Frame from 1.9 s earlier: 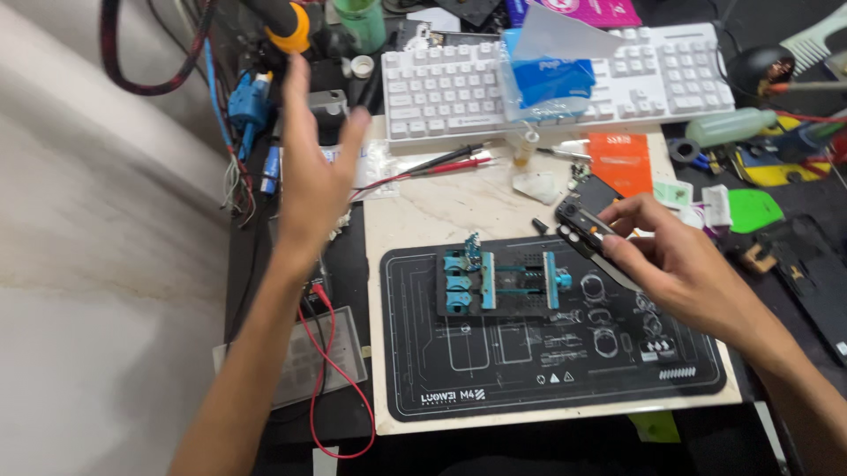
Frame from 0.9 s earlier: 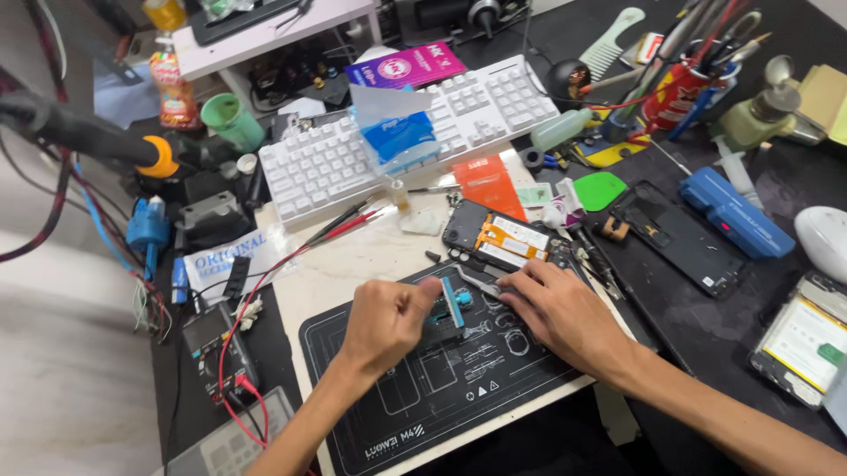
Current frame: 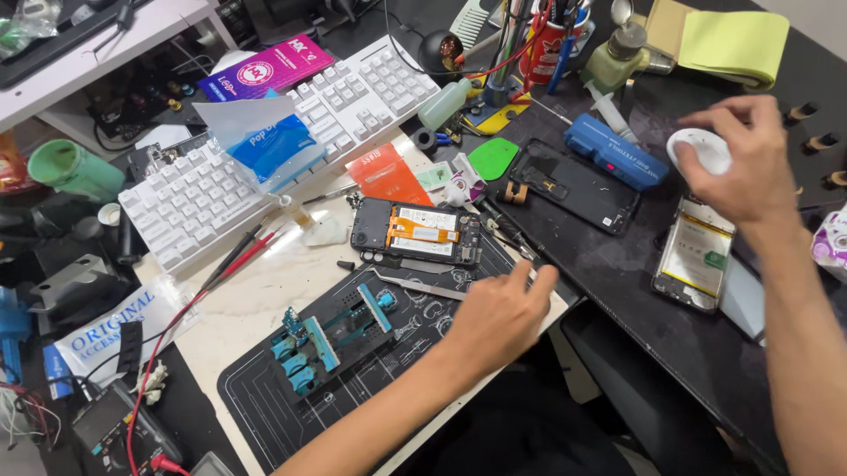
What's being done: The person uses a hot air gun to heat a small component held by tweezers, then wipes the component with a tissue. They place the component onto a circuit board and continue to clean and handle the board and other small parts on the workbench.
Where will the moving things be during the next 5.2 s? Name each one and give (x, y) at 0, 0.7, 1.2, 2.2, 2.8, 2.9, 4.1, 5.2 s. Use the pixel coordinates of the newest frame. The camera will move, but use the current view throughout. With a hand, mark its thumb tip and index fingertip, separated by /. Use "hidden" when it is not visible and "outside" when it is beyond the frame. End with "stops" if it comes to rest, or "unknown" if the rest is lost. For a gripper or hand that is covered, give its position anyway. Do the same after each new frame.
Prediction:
white tissue: (327, 231) (327, 231) (327, 231) (327, 231) (327, 231) (327, 231) (418, 232) (526, 217)
left hand: (538, 300)/(540, 284) (559, 307)/(564, 289) (558, 310)/(564, 292) (559, 311)/(564, 294) (547, 293)/(550, 273) (530, 290)/(531, 271) (406, 247)/(399, 236) (515, 201)/(516, 194)
right hand: (683, 150)/(692, 133) (680, 179)/(692, 142) (688, 171)/(707, 139) (688, 153)/(707, 117) (501, 197)/(479, 177) (479, 206)/(463, 183) (430, 265)/(422, 227) (542, 211)/(541, 206)

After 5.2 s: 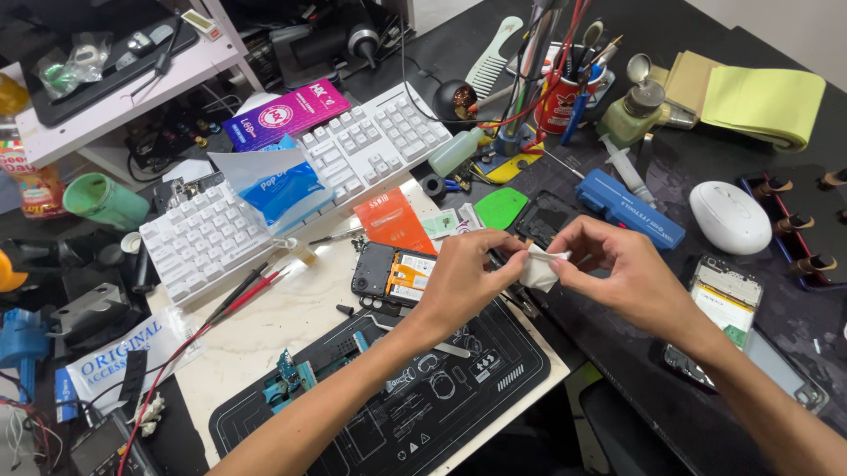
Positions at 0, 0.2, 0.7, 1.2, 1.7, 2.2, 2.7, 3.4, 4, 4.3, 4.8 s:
white tissue: (539, 268) (544, 262) (551, 261) (552, 268) (551, 270) (550, 267) (550, 269) (550, 270) (553, 269) (553, 268) (568, 253)
left hand: (525, 256)/(527, 248) (532, 254)/(530, 249) (538, 250)/(537, 256) (536, 255)/(532, 255) (538, 261)/(536, 248) (534, 267)/(528, 259) (535, 265)/(527, 257) (511, 251)/(504, 254) (528, 250)/(515, 265) (527, 252)/(533, 256) (539, 250)/(537, 257)
right hand: (552, 267)/(552, 260) (555, 261)/(549, 252) (562, 260)/(555, 256) (567, 260)/(554, 261) (564, 265)/(548, 258) (558, 275)/(549, 258) (552, 277)/(538, 269) (564, 265)/(548, 256) (564, 262)/(547, 256) (565, 264)/(547, 257) (585, 247)/(571, 238)

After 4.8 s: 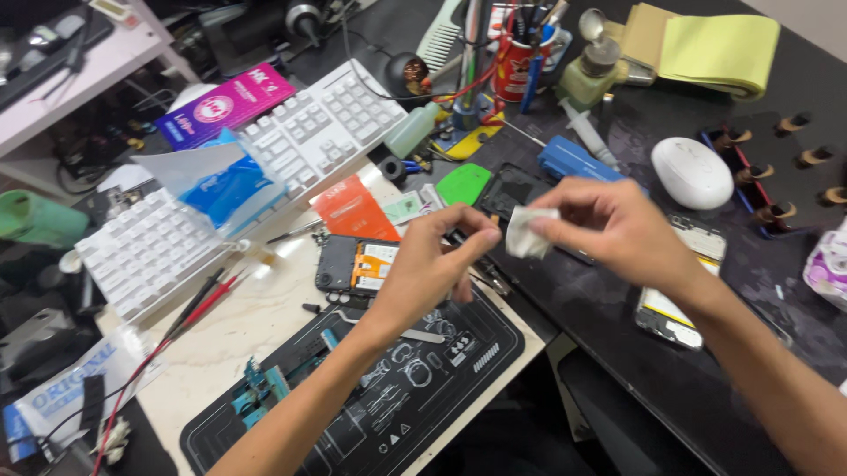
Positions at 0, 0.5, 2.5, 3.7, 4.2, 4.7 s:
white tissue: (529, 231) (606, 37) hidden (246, 373) (243, 368) (252, 365)
black and teal circuit board holder: (281, 378) (281, 378) (281, 378) (259, 418) (263, 413) (285, 392)
left hand: (495, 234)/(495, 241) (530, 224)/(520, 250) (243, 353)/(242, 347) (186, 394)/(181, 390) (195, 401)/(192, 380) (214, 426)/(223, 372)
right hand: (541, 227)/(527, 218) (609, 57)/(613, 53) unknown

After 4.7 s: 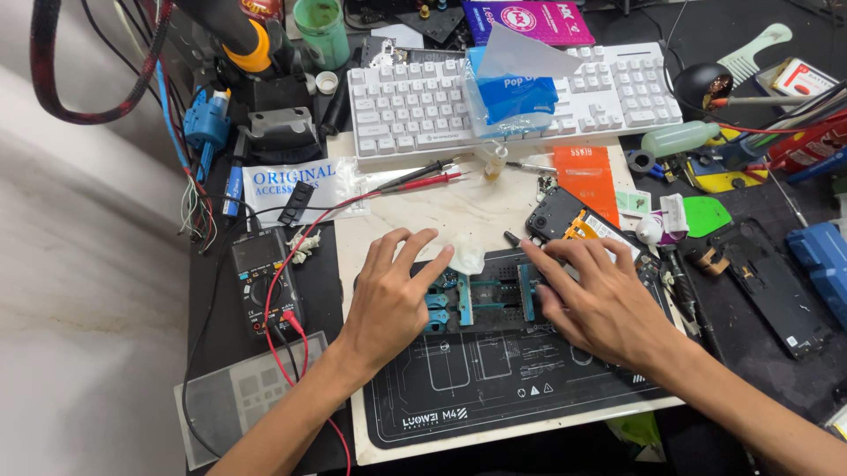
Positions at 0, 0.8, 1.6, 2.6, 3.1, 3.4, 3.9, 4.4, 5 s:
left hand: (410, 288)/(447, 249) (411, 288)/(449, 254) (413, 288)/(449, 254) (411, 289)/(448, 255) (415, 288)/(449, 255) (413, 288)/(449, 254) (414, 292)/(450, 257) (401, 275)/(437, 239) (402, 273)/(432, 244)
right hand: (542, 298)/(528, 241) (554, 324)/(544, 281) (548, 308)/(545, 282) (549, 302)/(547, 288) (552, 304)/(548, 288) (549, 305)/(546, 288) (552, 295)/(548, 270) (452, 265)/(464, 256) (457, 264)/(459, 256)

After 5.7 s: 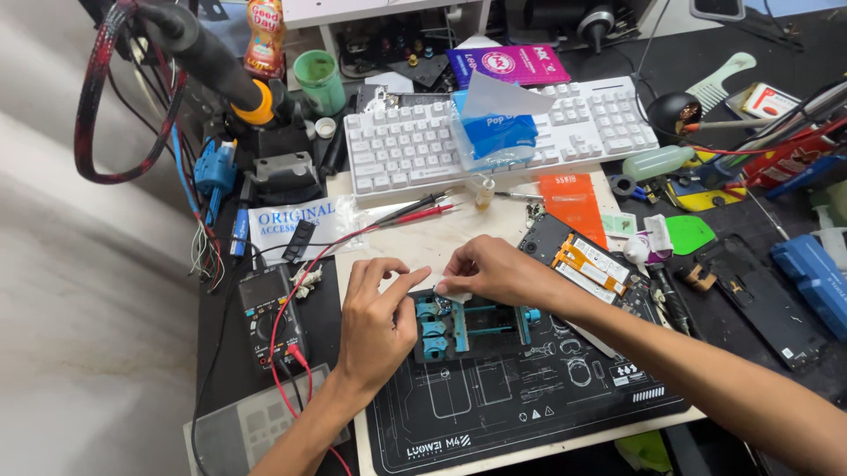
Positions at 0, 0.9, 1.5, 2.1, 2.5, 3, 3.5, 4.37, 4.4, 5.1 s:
left hand: (402, 297)/(426, 268) (522, 363)/(524, 332) (533, 342)/(528, 315) (535, 352)/(532, 326) (536, 347)/(532, 325) (539, 346)/(537, 323) (534, 339)/(534, 316) (521, 337)/(525, 301) (523, 335)/(526, 302) (522, 347)/(524, 309)

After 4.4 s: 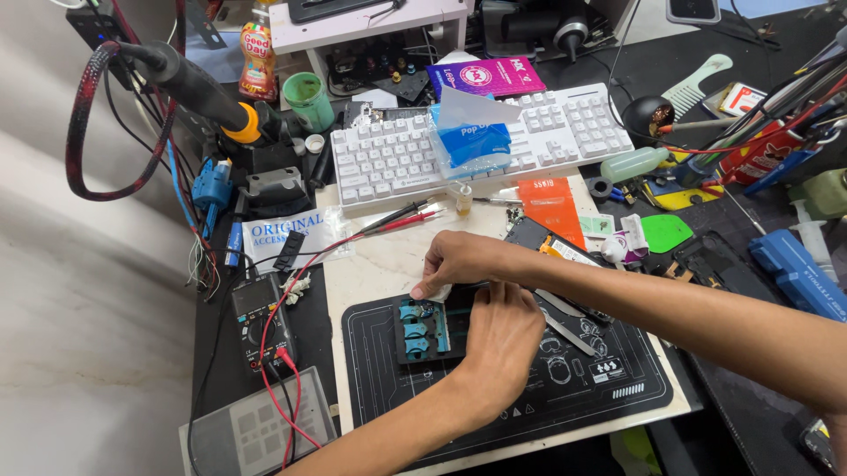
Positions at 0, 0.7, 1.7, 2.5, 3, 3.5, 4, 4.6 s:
white tissue: (438, 292) (440, 292) (437, 287) (501, 237) (517, 267) (511, 273) stops
small circuit board: (425, 307) (425, 306) (428, 302) (483, 242) (495, 261) (490, 265) stops
black and teal circuit board holder: (450, 327) (449, 326) (451, 325) (437, 322) (476, 312) stops
left hand: (507, 328)/(509, 296) (506, 340)/(507, 302) (508, 355)/(511, 318) (531, 316)/(511, 316) (489, 278)/(482, 278) (481, 279)/(478, 285) (481, 281)/(477, 284) (474, 279)/(471, 286)
right hand: (420, 299)/(442, 287) (420, 298)/(441, 289) (418, 293)/(435, 286) (489, 227)/(488, 233) (509, 249)/(504, 257) (502, 259)/(501, 264) stops

